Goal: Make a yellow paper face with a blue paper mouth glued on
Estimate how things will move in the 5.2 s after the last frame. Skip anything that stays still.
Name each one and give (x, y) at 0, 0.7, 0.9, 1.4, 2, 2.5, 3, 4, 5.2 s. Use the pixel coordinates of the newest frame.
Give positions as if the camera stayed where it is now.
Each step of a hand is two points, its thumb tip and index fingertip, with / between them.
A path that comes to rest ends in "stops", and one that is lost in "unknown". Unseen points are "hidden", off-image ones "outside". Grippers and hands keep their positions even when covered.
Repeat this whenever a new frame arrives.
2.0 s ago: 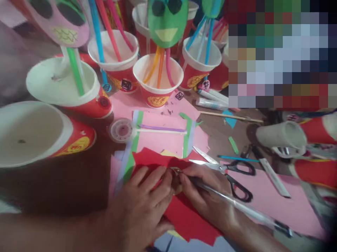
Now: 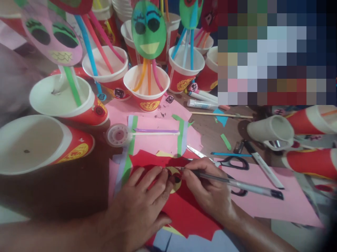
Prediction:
black and clear pen: (229, 181) (225, 193) (224, 192) (226, 192) (230, 182) (254, 189) (232, 187) (231, 200) (230, 201)
left hand: (175, 218)/(172, 184) (176, 217)/(175, 184) (176, 217)/(174, 184) (175, 216)/(174, 183) (174, 217)/(174, 183) (170, 210)/(176, 180) (171, 210)/(177, 184) (173, 207)/(176, 182) (173, 208)/(175, 182)
right hand: (185, 172)/(187, 174) (182, 175)/(183, 181) (181, 174)/(182, 180) (181, 173)/(184, 179) (187, 170)/(189, 169) (209, 172)/(206, 171) (198, 177)/(200, 175) (190, 177)/(194, 184) (188, 178)/(190, 184)

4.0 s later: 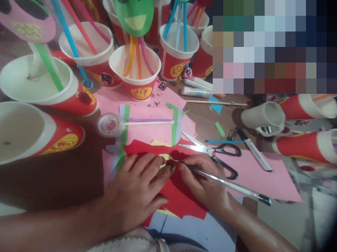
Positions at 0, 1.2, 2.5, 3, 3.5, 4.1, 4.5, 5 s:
black and clear pen: (221, 181) (220, 182) (222, 183) (219, 183) (220, 182) (231, 167) (233, 166) (232, 165)
left hand: (167, 191)/(170, 169) (167, 193)/(170, 169) (167, 192)/(169, 169) (168, 192)/(170, 169) (167, 191)/(170, 168) (165, 191)/(171, 169) (161, 191)/(172, 169) (159, 189)/(166, 170)
right hand: (183, 164)/(187, 169) (181, 165)/(183, 169) (182, 166)/(184, 170) (179, 165)/(181, 168) (180, 163)/(183, 166) (195, 158)/(197, 162) (200, 156)/(202, 158) (200, 156)/(201, 158)

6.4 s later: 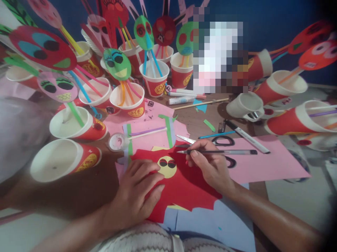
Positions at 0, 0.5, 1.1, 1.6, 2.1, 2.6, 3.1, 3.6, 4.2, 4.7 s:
black and clear pen: (217, 152) (211, 155) (207, 164) (206, 165) (206, 165) (206, 163) (209, 155) (218, 158) (217, 160) (211, 159)
left hand: (157, 183)/(165, 180) (165, 191)/(172, 183) (169, 194)/(173, 181) (169, 193)/(173, 180) (169, 193)/(173, 180) (170, 194)/(173, 180) (169, 194)/(173, 180) (155, 177)/(161, 176) (157, 159)/(156, 161) (176, 199)/(175, 182)
right hand: (192, 150)/(191, 152) (186, 155)/(187, 154) (181, 164)/(181, 163) (181, 164)/(181, 164) (180, 165)/(180, 165) (179, 162)/(179, 161) (185, 156)/(186, 156) (194, 153)/(192, 151) (194, 154)/(192, 154) (188, 154)/(189, 153)

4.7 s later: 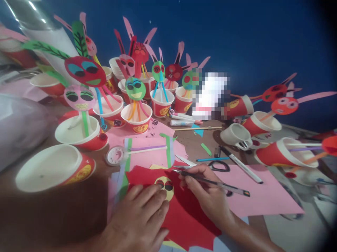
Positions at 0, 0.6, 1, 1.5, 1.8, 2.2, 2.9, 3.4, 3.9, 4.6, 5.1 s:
black and clear pen: (211, 182) (196, 181) (185, 180) (178, 178) (175, 178) (176, 178) (193, 172) (204, 182) (189, 160) stops
yellow paper face: (164, 188) (164, 188) (164, 188) (164, 188) (164, 188) (164, 188) (164, 188) (164, 188) (164, 188) (166, 186) (168, 179)
left hand: (174, 228)/(173, 207) (171, 230)/(168, 207) (170, 220)/(169, 205) (163, 208)/(168, 201) (160, 208)/(168, 201) (165, 215)/(169, 204) (166, 209)/(167, 200) (150, 176)/(151, 181) (153, 178)/(152, 184) (150, 172)/(155, 173) (154, 172)/(157, 161)
right hand: (187, 176)/(189, 175) (175, 181)/(178, 183) (171, 183)/(174, 186) (170, 182)/(171, 185) (168, 181)/(170, 183) (169, 182)/(170, 184) (182, 169)/(181, 166) (190, 162)/(179, 159) (175, 189)/(172, 167) (168, 196)/(165, 175) (177, 189)/(179, 166)

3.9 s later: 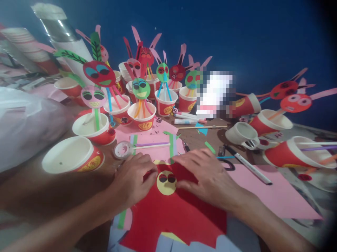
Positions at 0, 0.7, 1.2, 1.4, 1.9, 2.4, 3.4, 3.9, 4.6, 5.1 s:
black and clear pen: (187, 149) (187, 149) (187, 149) (187, 149) (187, 149) (187, 149) (187, 149) (189, 155) (190, 142) (190, 142)
yellow paper face: (166, 183) (167, 180) (169, 172) (167, 172) (164, 188) (165, 195) (145, 171) (143, 169) (144, 171) (147, 179)
left hand: (155, 171)/(155, 177) (153, 164)/(157, 166) (156, 163)/(160, 155) (164, 171)/(174, 172) (167, 178)/(168, 193) (167, 182)/(167, 198) (152, 156)/(148, 166) (151, 157)/(147, 166) (154, 158)/(151, 168) (153, 166)/(153, 176)
right hand: (176, 182)/(173, 161) (169, 188)/(166, 168) (177, 180)/(179, 158) (175, 181)/(178, 158) (174, 170)/(175, 181) (172, 178)/(176, 190) (210, 150)/(204, 153) (196, 162)/(201, 167) (216, 170)/(208, 158) (225, 182)/(211, 166)

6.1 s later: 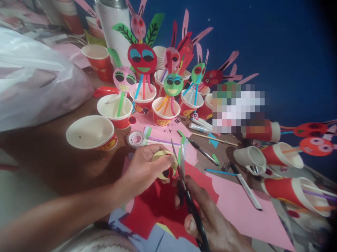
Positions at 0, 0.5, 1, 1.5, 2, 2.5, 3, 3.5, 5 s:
yellow paper face: (164, 167) (166, 170) (166, 173) (166, 174) (165, 174) (165, 174) stops
black-handled scissors: (182, 181) (182, 177) (181, 177) (180, 177) (181, 178) (180, 178) (180, 180) (180, 180) (189, 178)
left hand: (176, 157)/(174, 163) (177, 163)/(177, 169) (177, 168)/(177, 174) (176, 170)/(176, 177) (175, 170)/(176, 176) (176, 170)/(176, 175) (174, 171)/(176, 175) (174, 172)/(174, 175) (176, 168)/(172, 176)
right hand: (180, 219)/(175, 179) (183, 218)/(172, 185) (179, 215)/(171, 187) (180, 219)/(177, 198) (179, 219)/(178, 199) (178, 220)/(174, 196) (178, 218)/(181, 202) (178, 219)/(180, 202) (185, 205)/(180, 191)

